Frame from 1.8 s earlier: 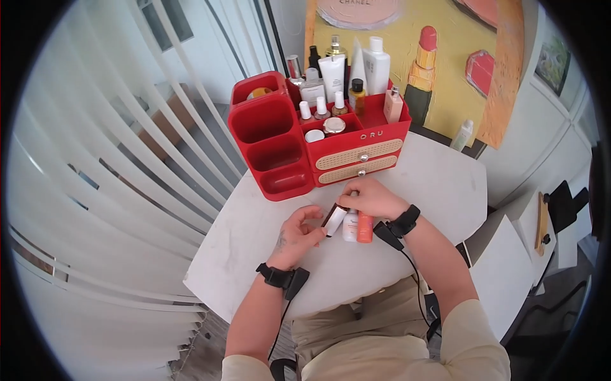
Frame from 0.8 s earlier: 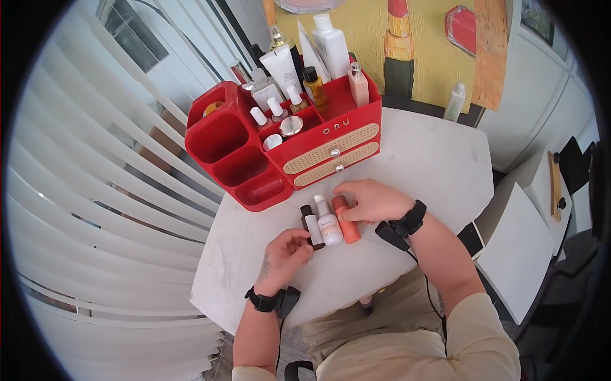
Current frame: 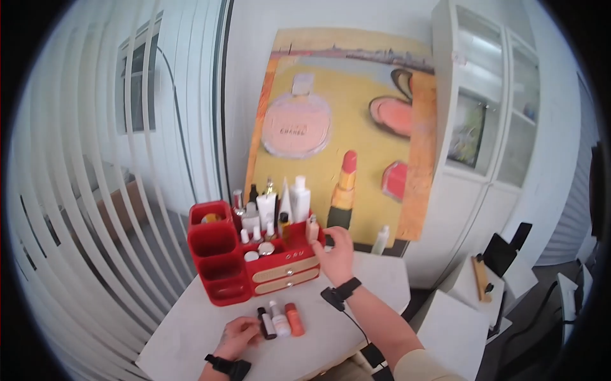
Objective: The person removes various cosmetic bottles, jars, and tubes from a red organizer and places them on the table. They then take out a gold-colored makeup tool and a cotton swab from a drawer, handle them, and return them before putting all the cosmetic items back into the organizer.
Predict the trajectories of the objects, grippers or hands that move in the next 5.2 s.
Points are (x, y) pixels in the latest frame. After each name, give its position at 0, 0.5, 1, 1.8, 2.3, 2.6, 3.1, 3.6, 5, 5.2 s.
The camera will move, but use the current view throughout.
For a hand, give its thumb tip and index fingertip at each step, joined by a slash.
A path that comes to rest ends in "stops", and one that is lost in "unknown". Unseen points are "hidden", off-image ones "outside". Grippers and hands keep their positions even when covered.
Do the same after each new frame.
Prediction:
peach foundation bottle: (312, 231) (300, 227) (304, 221) (313, 315) stops
amber oil bottle with black cap: (284, 225) (284, 225) (284, 225) (284, 225) (284, 225) (284, 225) (284, 225) (288, 230) (248, 326) (248, 326)
left hand: (256, 327)/(259, 324) (256, 329)/(258, 324) (256, 329)/(258, 323) (256, 327)/(259, 322) (253, 325)/(255, 320) (262, 323)/(264, 318) (297, 233)/(296, 214) (291, 221)/(293, 212) (245, 314)/(241, 311) (243, 317)/(239, 314)
right hand: (317, 241)/(326, 233) (297, 232)/(310, 232) (300, 223)/(312, 219) (308, 317)/(324, 309) (331, 264)/(325, 270) (332, 265)/(329, 270) (330, 265)/(326, 269) stops

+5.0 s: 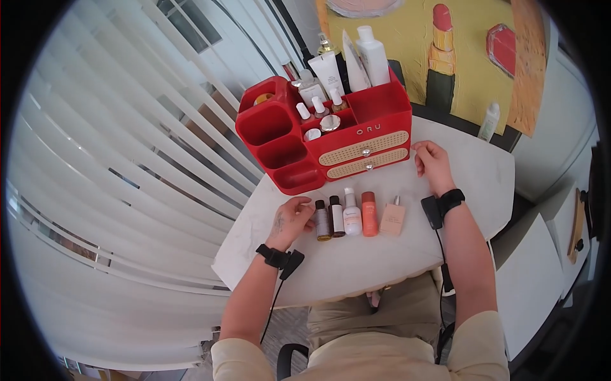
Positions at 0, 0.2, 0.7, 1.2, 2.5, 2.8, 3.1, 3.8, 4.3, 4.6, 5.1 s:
coral nail polish with white cap: (304, 112) (304, 112) (304, 112) hidden (322, 261) (328, 263) (327, 259) (327, 249) stops
clear nail polish with white cap: (320, 108) (320, 108) (320, 108) (319, 101) (352, 237) stops
yellow nail polish with white cap: (338, 101) (338, 101) (338, 101) hidden (358, 258) (353, 259) (348, 250) (355, 257) (353, 255) (352, 249) (352, 249)
left hand: (311, 206)/(311, 202) (309, 210)/(308, 205) (274, 130)/(277, 114) (305, 126)/(301, 113) (323, 275)/(308, 243) (332, 274)/(317, 237) (332, 252)/(321, 218) (328, 291)/(323, 270) (342, 291)/(347, 273) (346, 286)/(350, 268) (345, 286)/(352, 267)
right hand: (418, 148)/(411, 151) (419, 146)/(413, 150) (409, 114)/(404, 116) (319, 106)/(318, 90) (371, 262)/(373, 242) (360, 267)/(359, 248) (355, 260)/(358, 250) (365, 269)/(366, 263) (362, 271)/(360, 265) (377, 211)/(380, 201) (362, 56)/(381, 46)

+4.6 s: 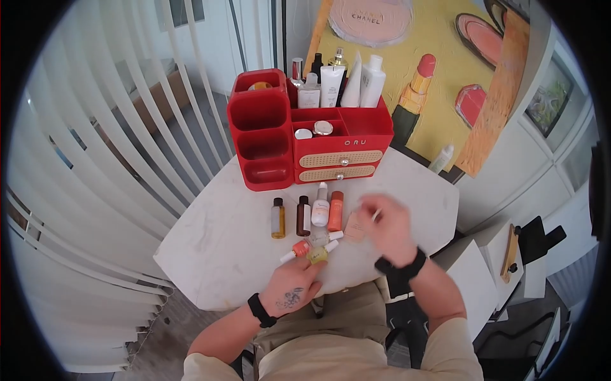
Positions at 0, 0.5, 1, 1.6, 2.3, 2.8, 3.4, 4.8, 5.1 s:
large white lotion bottle: (372, 82) (372, 83) (409, 50) (341, 278) (327, 268) stops
white tube with white cap: (352, 83) (352, 83) (352, 83) (352, 83) (352, 83) (352, 83) (353, 84) (383, 214) (376, 214)
left hand: (316, 284)/(322, 266) (316, 284)/(324, 265) (315, 283)/(324, 263) (304, 273)/(307, 262) (310, 289)/(314, 263) (265, 243)/(257, 221) (236, 196)/(244, 191) (241, 198)/(249, 193) (243, 198)/(250, 193)
right hand: (360, 212)/(363, 204) (368, 80)/(383, 76) (422, 49)/(426, 55) (369, 275)/(359, 272) (356, 285)/(357, 285) (403, 225)/(402, 225) (361, 84)/(374, 89) (394, 210)/(394, 210) (386, 208)/(386, 211)

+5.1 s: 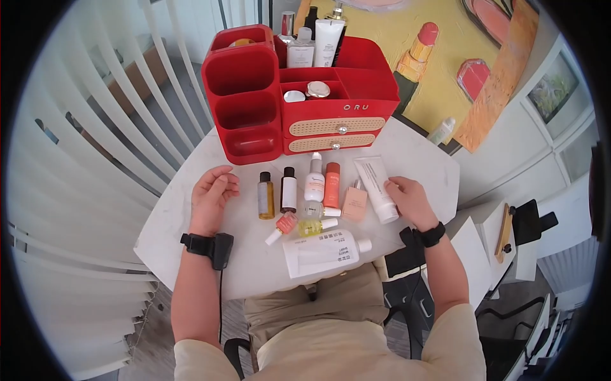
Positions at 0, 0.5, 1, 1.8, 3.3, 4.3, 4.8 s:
red drawer with woven front and silver knob: (339, 127) (339, 127) (339, 127) (351, 153) (355, 172) stops
round powder jar with black lid: hidden hidden hidden (378, 128) (383, 143) (233, 193) (229, 196)
left hand: (224, 176)/(232, 169) (223, 176)/(231, 168) (251, 176)/(254, 162) (355, 172)/(356, 154) (377, 148)/(410, 127) (237, 213)/(220, 166) (197, 191)/(191, 174)
right hand: (389, 183)/(388, 186) (409, 136)/(401, 137) (411, 139)/(403, 135) (408, 141)/(400, 135) (404, 139)/(398, 134) (411, 137)/(407, 130) (438, 140)/(429, 135)

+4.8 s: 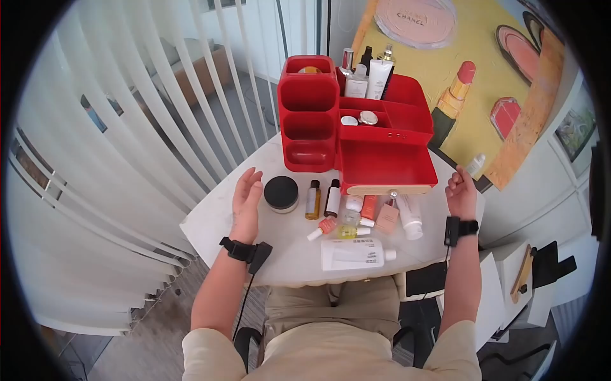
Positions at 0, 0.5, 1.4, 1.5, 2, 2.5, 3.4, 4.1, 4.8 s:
red drawer with woven front and silver knob: (390, 190) (390, 187) (370, 148) stops
small dark jar with shiny metal lid: (368, 118) (368, 118) (368, 118) (368, 118) (368, 117) (390, 193) hidden (387, 192) (387, 192)
small blue jar with silver lid: (349, 121) (349, 121) (349, 121) (349, 121) (349, 121) (349, 121) (349, 121) (347, 161) (344, 200)
left hand: (259, 183)/(254, 169) (256, 183)/(262, 174) (247, 165)/(258, 161) (245, 165)/(257, 162) (250, 163)/(264, 159) (252, 162)/(264, 159) (256, 165)/(268, 162) stops
right hand: (464, 171)/(457, 166) (395, 200)/(392, 201) (386, 133)/(393, 123) (375, 116)/(386, 107) (364, 114)/(376, 106) (390, 193)/(395, 183) (365, 125)/(375, 118) (356, 121)/(362, 113) (351, 204)/(353, 200)

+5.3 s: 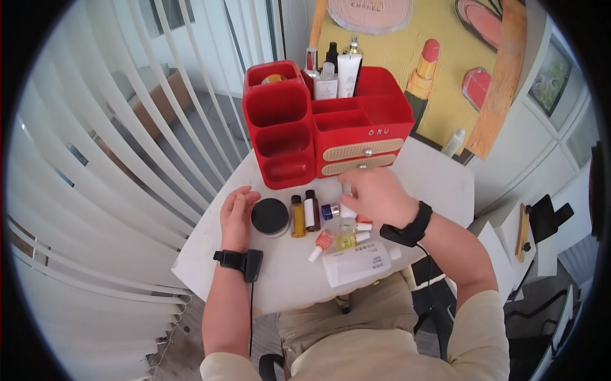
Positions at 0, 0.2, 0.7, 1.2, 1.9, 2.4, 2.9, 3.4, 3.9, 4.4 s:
white tube with gold cap: (348, 74) (348, 74) (346, 75) (383, 55) (350, 224) (353, 235) stops
tall dark bottle with gold pump: (354, 53) (354, 53) (354, 53) (354, 53) (354, 53) (354, 53) (351, 70) (369, 52) (328, 201) (318, 192)
right hand: (346, 198)/(346, 181) (359, 129)/(363, 117) (352, 68)/(347, 51) (418, 44)/(415, 49) (379, 217)/(374, 214) (396, 156)/(397, 141) (352, 64)/(369, 54) (374, 38)/(388, 36) (345, 207)/(330, 187) (331, 196)/(320, 176)

